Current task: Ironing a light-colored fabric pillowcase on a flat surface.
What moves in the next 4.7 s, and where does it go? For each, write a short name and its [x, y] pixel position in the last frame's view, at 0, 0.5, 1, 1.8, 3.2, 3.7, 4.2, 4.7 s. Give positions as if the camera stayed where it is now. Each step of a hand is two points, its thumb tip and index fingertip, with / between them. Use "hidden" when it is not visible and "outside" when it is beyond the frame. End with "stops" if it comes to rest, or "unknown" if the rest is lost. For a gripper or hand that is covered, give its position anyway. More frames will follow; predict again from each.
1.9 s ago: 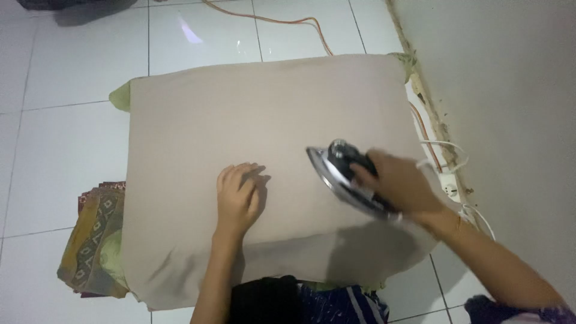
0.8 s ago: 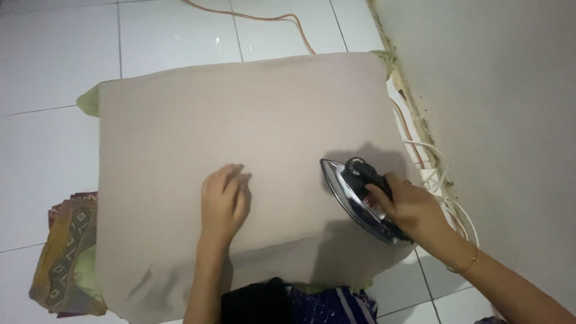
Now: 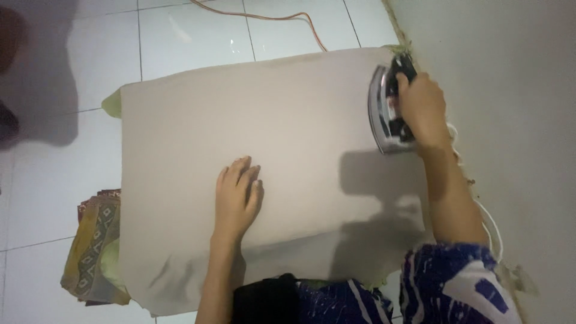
black and chrome clothes iron: [393, 106] [395, 162] [360, 94] [329, 100] [286, 137] [231, 133] [211, 152] [187, 106]
left hand: [256, 183]/[256, 168] [261, 185]/[258, 167] [230, 201]/[210, 177] [215, 199]/[193, 177] [173, 200]/[159, 183] [175, 198]/[159, 181] [176, 199]/[160, 182] [170, 195]/[163, 182]
right hand: [399, 74]/[413, 88] [404, 138]/[421, 150] [366, 59]/[376, 74] [331, 63]/[339, 76] [282, 110]/[292, 110] [218, 107]/[229, 103] [198, 132]/[205, 121] [165, 79]/[177, 75]

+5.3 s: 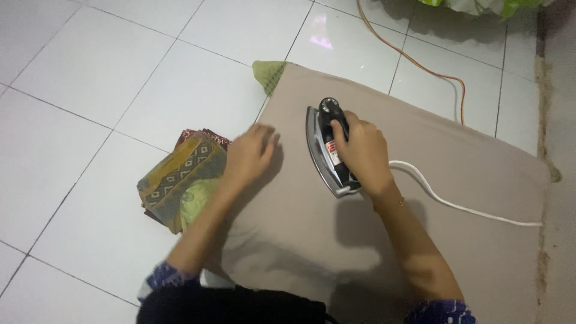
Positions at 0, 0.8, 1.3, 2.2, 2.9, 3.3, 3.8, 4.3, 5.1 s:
black and chrome clothes iron: [331, 148] [333, 140] [319, 102] [311, 113] [311, 212] [292, 204] [273, 196] [269, 202] [372, 223]
left hand: [275, 137]/[271, 133] [291, 65]/[288, 72] [255, 122]/[255, 128] [225, 187]/[220, 185] [217, 184]/[214, 187] [198, 188]/[195, 178] [193, 187]/[192, 189] [197, 193]/[199, 209] [196, 190]/[198, 208]
right hand: [332, 122]/[341, 118] [334, 114]/[345, 119] [318, 72]/[331, 77] [309, 86]/[323, 91] [310, 206]/[322, 198] [290, 194]/[303, 189] [265, 189]/[280, 183] [262, 198]/[275, 189] [377, 222]/[389, 211]

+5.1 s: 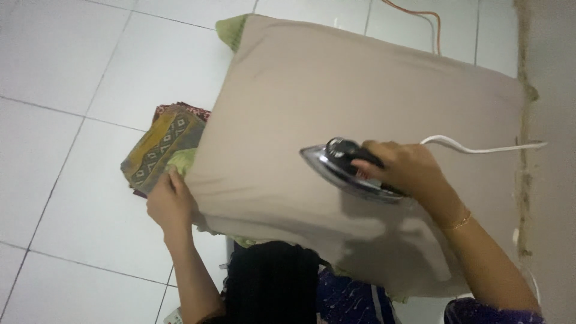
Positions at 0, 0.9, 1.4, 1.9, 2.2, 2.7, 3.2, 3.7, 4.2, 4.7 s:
black and chrome clothes iron: [349, 169] [400, 149] [385, 198] [399, 85] [430, 97] [423, 204] [449, 139] [482, 125] [459, 218] [492, 127]
left hand: [174, 169]/[181, 188] [261, 162]/[260, 157] [285, 156]/[284, 146] [287, 160]/[289, 155] [286, 163]/[288, 154] [301, 166]/[303, 159] [306, 165]/[309, 157] [312, 176]/[313, 166] [350, 180]/[356, 174] [332, 179]/[338, 174]
right hand: [354, 166]/[364, 155] [407, 135]/[414, 142] [394, 205]/[396, 181] [402, 63]/[416, 62] [442, 69]/[455, 79] [436, 191]/[450, 194] [456, 132]/[476, 127] [497, 101]/[514, 112] [471, 208]/[484, 221] [507, 105]/[530, 116]

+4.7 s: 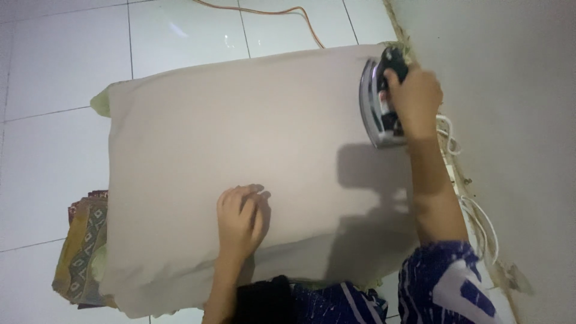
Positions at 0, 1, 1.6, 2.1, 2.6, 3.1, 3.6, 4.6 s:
black and chrome clothes iron: [383, 97] [400, 173] [506, 169] [479, 207] [469, 182] [482, 170] [466, 183] [466, 183]
beige fabric pillowcase: [259, 171] [259, 171] [259, 171] [259, 171] [259, 171] [259, 171] [259, 171] [275, 185]
left hand: [258, 205]/[262, 198] [273, 197]/[276, 190] [292, 188]/[296, 180] [341, 195]/[346, 192] [358, 209]/[363, 205] [358, 208]/[365, 202] [329, 206]/[336, 200] [348, 270]/[348, 238]
right hand: [384, 75]/[406, 77] [397, 152]/[416, 162] [493, 149]/[503, 159] [468, 194]/[466, 207] [442, 195]/[436, 208] [455, 182]/[446, 186] [449, 203]/[443, 205] [484, 206]/[473, 220]

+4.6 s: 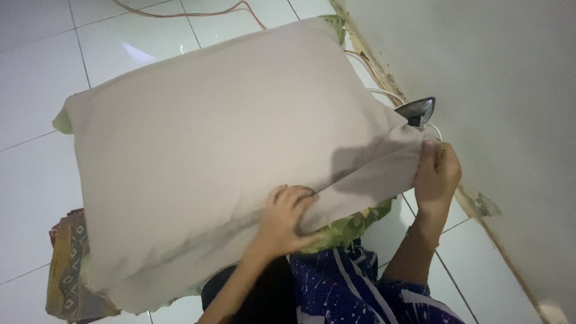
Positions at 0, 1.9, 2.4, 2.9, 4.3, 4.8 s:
beige fabric pillowcase: [234, 157] [230, 103] [243, 97] [195, 26] [215, 38] [240, 105]
left hand: [322, 226]/[316, 198] outside [21, 61]/[55, 56] outside outside/[1, 129] [85, 138]/[81, 123]

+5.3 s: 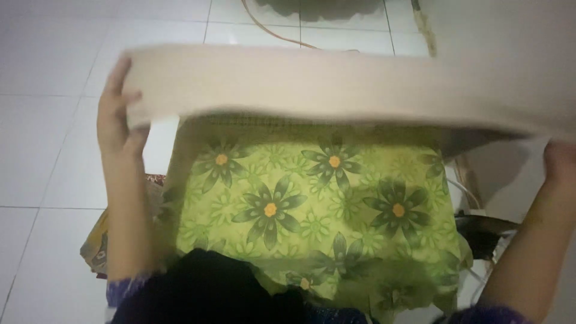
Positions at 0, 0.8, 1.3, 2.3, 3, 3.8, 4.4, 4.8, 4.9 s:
beige fabric pillowcase: [333, 88] [336, 141] [332, 157] [321, 166] [313, 166] [331, 174] stops
left hand: [143, 99]/[133, 60] [177, 183]/[181, 177] [161, 218]/[163, 211] [165, 234]/[163, 226] [172, 189]/[153, 176] [208, 89]/[197, 87] [207, 77]/[195, 83] [218, 74]/[205, 65] [212, 74]/[204, 65]
right hand: outside outside outside [523, 258]/[516, 257] [513, 249]/[505, 256] [391, 171]/[396, 170] [390, 173]/[394, 171] [388, 173]/[393, 168] [388, 173]/[392, 166]

